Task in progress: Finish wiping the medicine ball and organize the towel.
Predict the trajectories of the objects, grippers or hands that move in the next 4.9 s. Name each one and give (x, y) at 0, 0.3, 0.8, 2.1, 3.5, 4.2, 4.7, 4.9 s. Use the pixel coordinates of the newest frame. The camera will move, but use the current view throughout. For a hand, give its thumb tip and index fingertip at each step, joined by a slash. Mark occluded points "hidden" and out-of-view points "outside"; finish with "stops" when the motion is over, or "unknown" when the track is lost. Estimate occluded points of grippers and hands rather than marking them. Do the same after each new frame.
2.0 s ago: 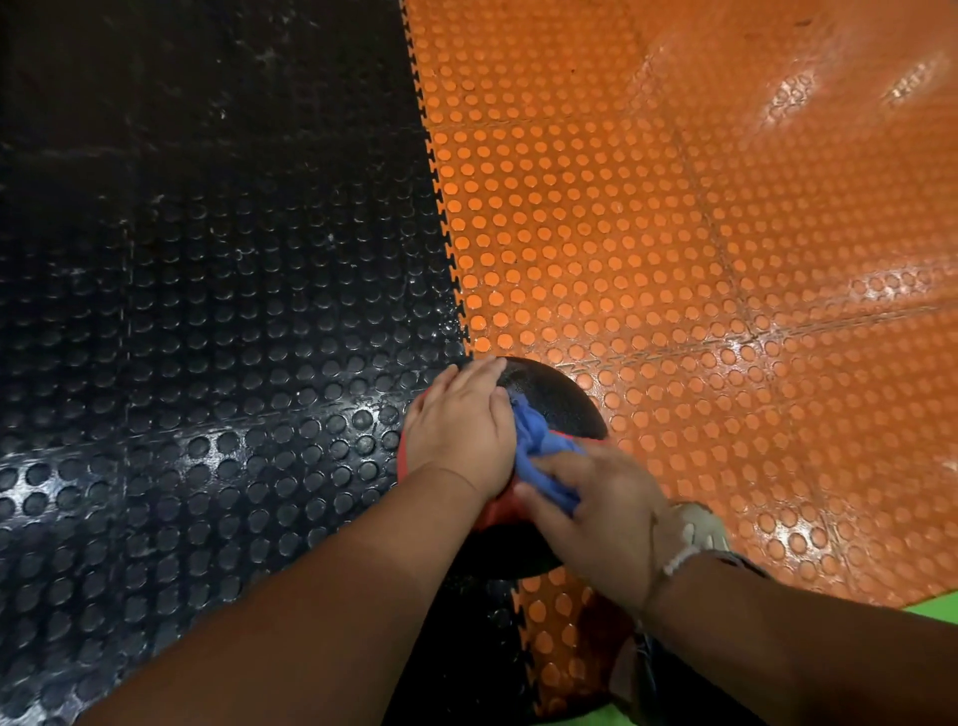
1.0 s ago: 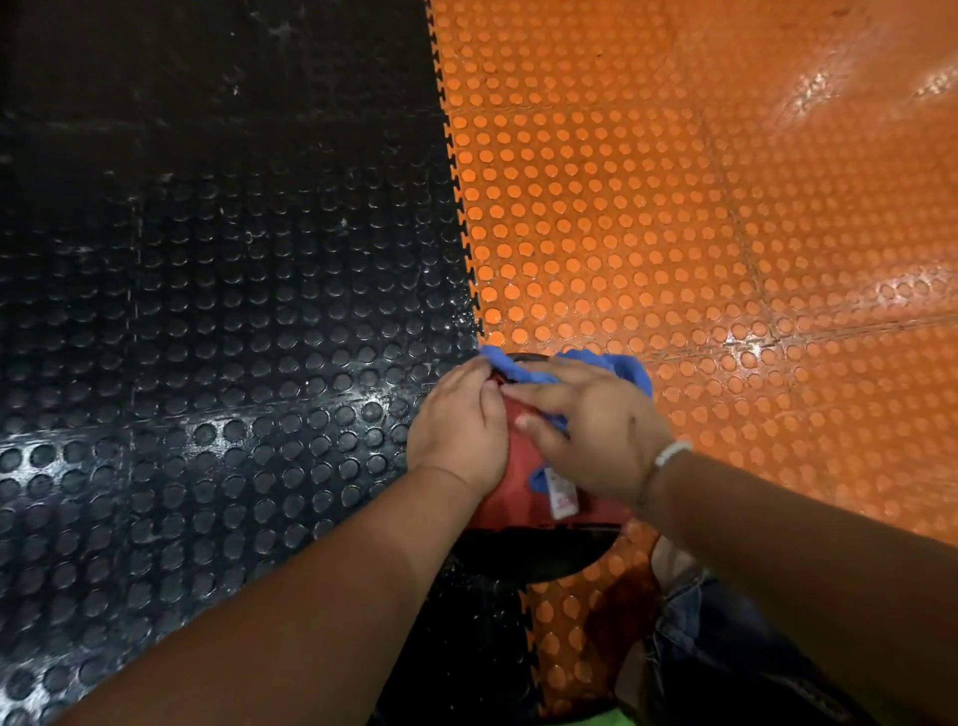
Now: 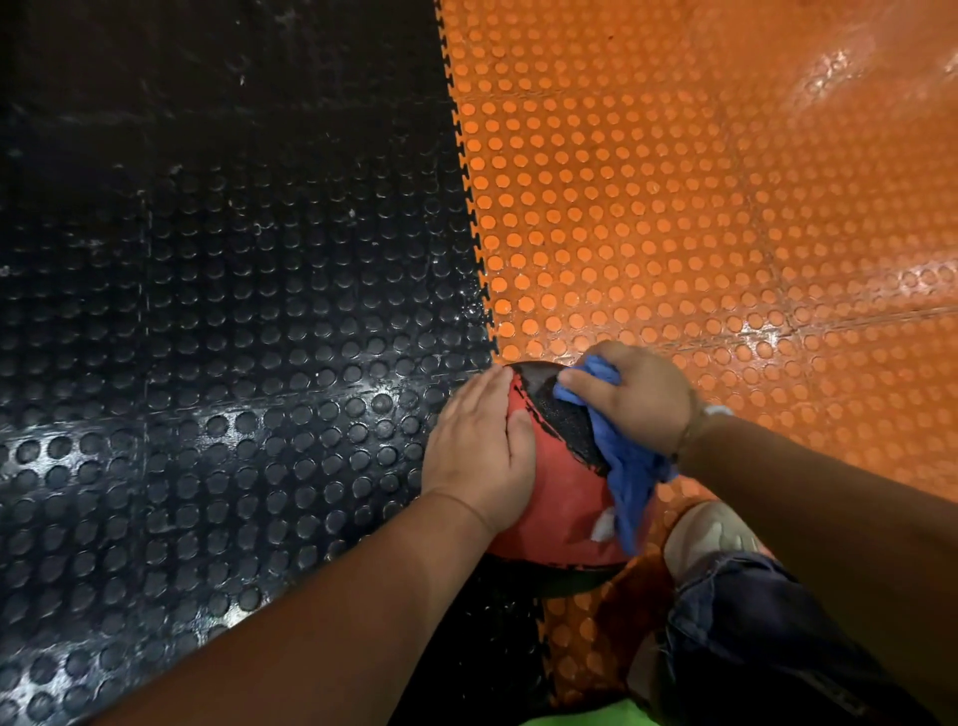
red and black medicine ball: (540, 479) (544, 482) (549, 482) (537, 476) (564, 432) (577, 441) (559, 432) (571, 429)
blue towel: (620, 442) (621, 444) (597, 434) (613, 459) (636, 396) (674, 386) (582, 385) (649, 372)
left hand: (519, 409)/(508, 357) (526, 411)/(518, 362) (538, 414)/(532, 363) (516, 398)/(525, 358) (517, 325)/(515, 341) (567, 372)/(561, 334) (548, 375)/(533, 344) (532, 353)/(529, 322)
right hand: (556, 370)/(573, 370) (554, 363)/(554, 359) (537, 343)/(541, 345) (537, 397)/(539, 391) (578, 440)/(567, 423) (665, 297)/(632, 318) (565, 382)/(564, 368) (664, 334)/(660, 337)

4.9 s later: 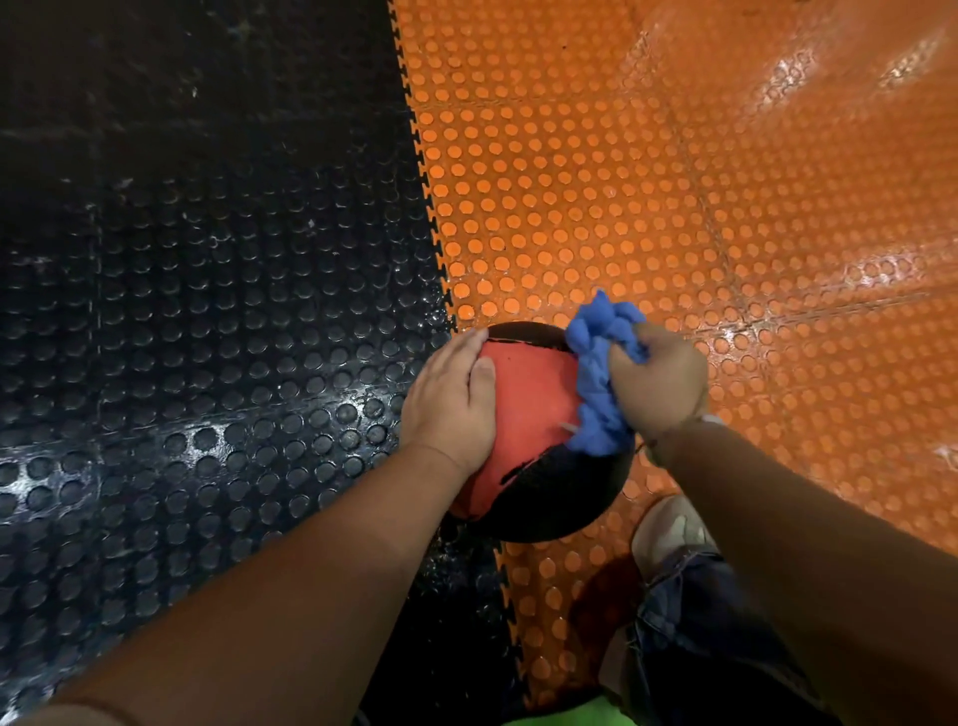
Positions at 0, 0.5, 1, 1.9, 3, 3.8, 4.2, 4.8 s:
red and black medicine ball: (527, 431) (524, 425) (533, 436) (536, 501) (537, 499) (495, 480) (499, 484) (500, 491)
blue towel: (600, 371) (559, 395) (595, 391) (662, 513) (584, 440) (588, 437) (587, 430) (617, 468)
left hand: (483, 357)/(484, 327) (487, 333)/(492, 310) (508, 355)/(510, 325) (413, 465)/(461, 514) (580, 572)/(493, 398) (502, 531)/(442, 367) (511, 542)/(452, 373) (512, 563)/(482, 379)
right hand: (611, 334)/(609, 337) (534, 424)/(532, 411) (564, 317)/(544, 304) (601, 418)/(598, 460) (568, 482)/(538, 446) (569, 410)/(561, 390) (578, 399)/(563, 378) (570, 391)/(571, 387)

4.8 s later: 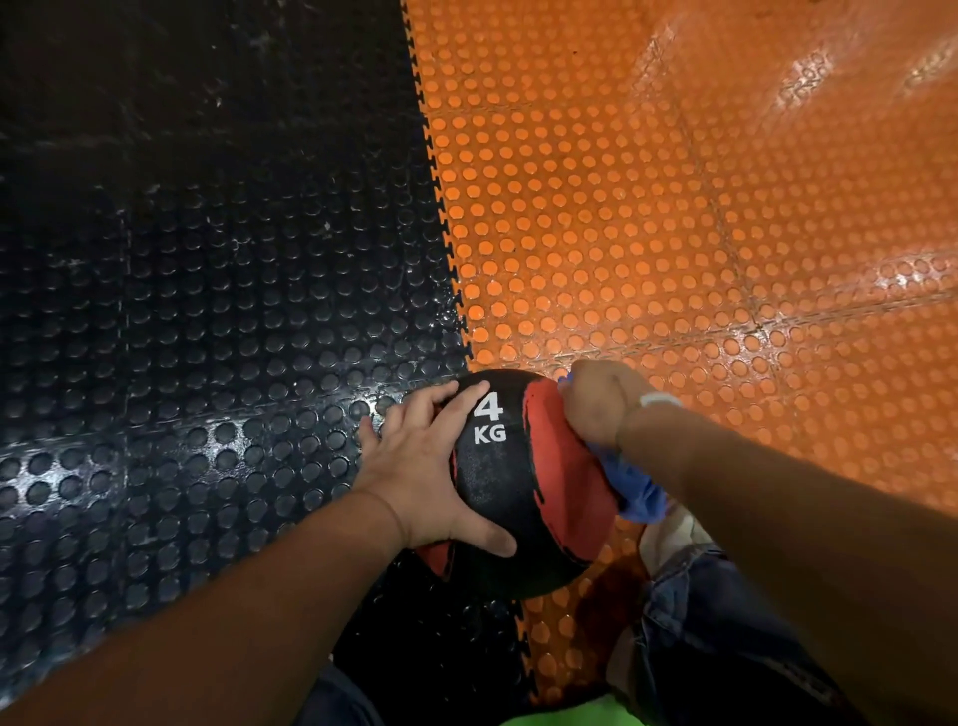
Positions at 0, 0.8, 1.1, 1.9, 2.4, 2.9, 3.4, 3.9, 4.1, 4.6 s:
red and black medicine ball: (506, 484) (512, 481) (525, 461) (534, 462) (529, 449) (526, 442) (530, 444) (532, 441) (542, 429) (529, 394)
blue towel: (623, 464) (530, 396) (548, 379) (555, 391) (563, 385) (555, 379) (547, 388) (558, 372) (592, 335) (575, 401)
left hand: (516, 552)/(490, 375) (550, 530)/(489, 371) (573, 480)/(510, 344) (576, 490)/(519, 349) (553, 483)/(499, 337) (539, 465)/(494, 330) (544, 464)/(500, 330) (545, 451)/(492, 329) (573, 394)/(532, 313) (505, 294)/(520, 280)
right hand: (576, 388)/(578, 385) (495, 429)/(490, 377) (531, 418)/(518, 388) (543, 443)/(521, 420) (537, 434)/(531, 409) (526, 428)/(518, 409) (534, 445)/(515, 433) (552, 399)/(540, 397) (580, 317)/(571, 304) (532, 453)/(516, 426)

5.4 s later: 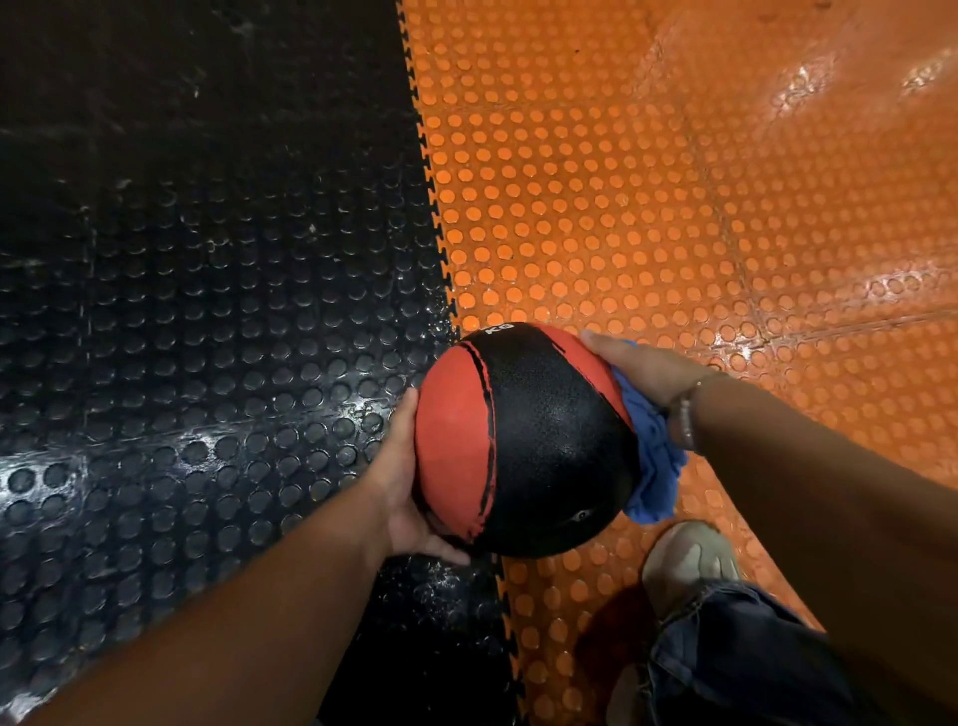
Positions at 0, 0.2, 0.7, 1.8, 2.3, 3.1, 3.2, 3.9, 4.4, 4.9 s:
red and black medicine ball: (525, 440) (527, 429) (470, 409) (468, 402) (467, 401) (478, 403) (482, 406) (475, 405) (478, 412) (490, 444)
blue towel: (651, 449) (650, 431) (591, 423) (506, 311) (484, 308) (557, 318) (492, 312) (553, 323) (592, 351) (595, 392)
left hand: (412, 384)/(463, 457) (423, 386)/(465, 431) (396, 306)/(396, 305) (400, 304)/(410, 300) (390, 308)/(401, 306) (386, 316)/(398, 311) (393, 318)/(401, 308) (385, 318)/(396, 310) (389, 325)/(399, 313) (462, 390)/(448, 327)
right hand: (566, 324)/(578, 374) (590, 344)/(591, 372) (582, 376)/(571, 370) (448, 385)/(451, 398) (430, 353)/(437, 364) (536, 300)/(526, 291) (468, 292)/(443, 288) (534, 287)/(526, 283) (589, 310)/(578, 301) (580, 334)/(570, 317)

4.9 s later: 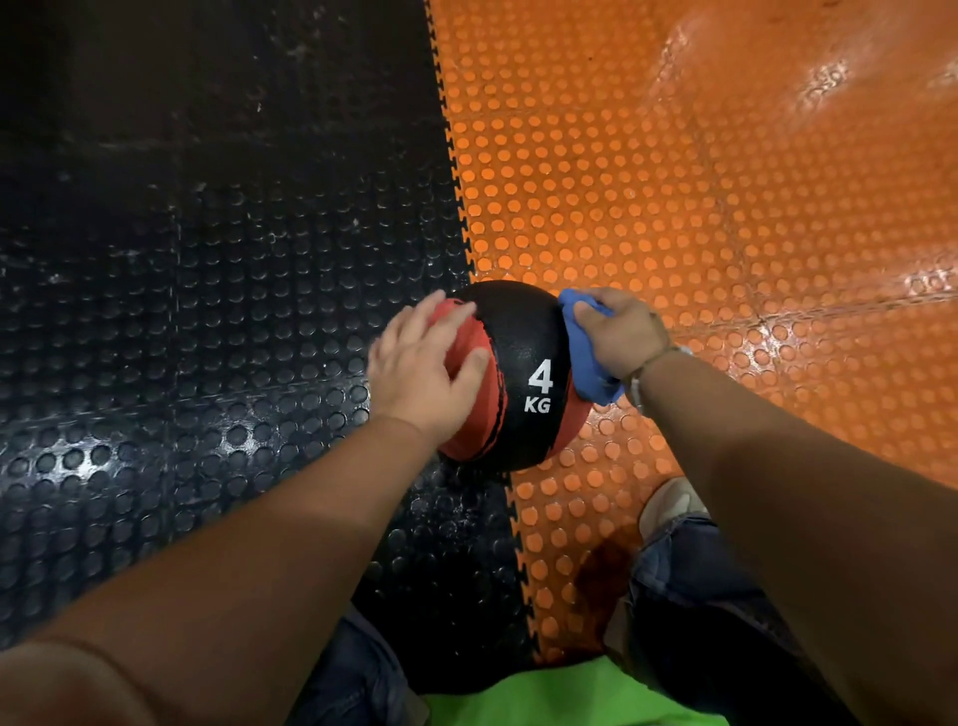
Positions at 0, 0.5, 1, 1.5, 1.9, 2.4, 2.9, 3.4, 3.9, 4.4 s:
red and black medicine ball: (501, 376) (509, 380) (513, 378) (528, 393) stops
blue towel: (590, 347) (631, 341) (647, 302) (673, 292) (710, 254) (692, 274) (695, 284) (694, 297) (701, 349) (664, 350)
left hand: (481, 340)/(471, 292) (535, 359)/(520, 319) (560, 353)/(545, 305) (649, 323)/(629, 299) (685, 276)/(665, 262) (685, 169)/(709, 193) (646, 241)/(638, 248) (650, 299)/(651, 249) (662, 309)/(656, 303) (641, 326)/(637, 317)
right hand: (576, 299)/(571, 288) (602, 282)/(608, 289) (656, 289)/(633, 271) (687, 279)/(684, 248) (759, 214)/(760, 216) (774, 197)/(665, 280) (716, 286)/(697, 261) (719, 295)/(711, 264) (735, 332)/(753, 333) (706, 340)/(707, 333)

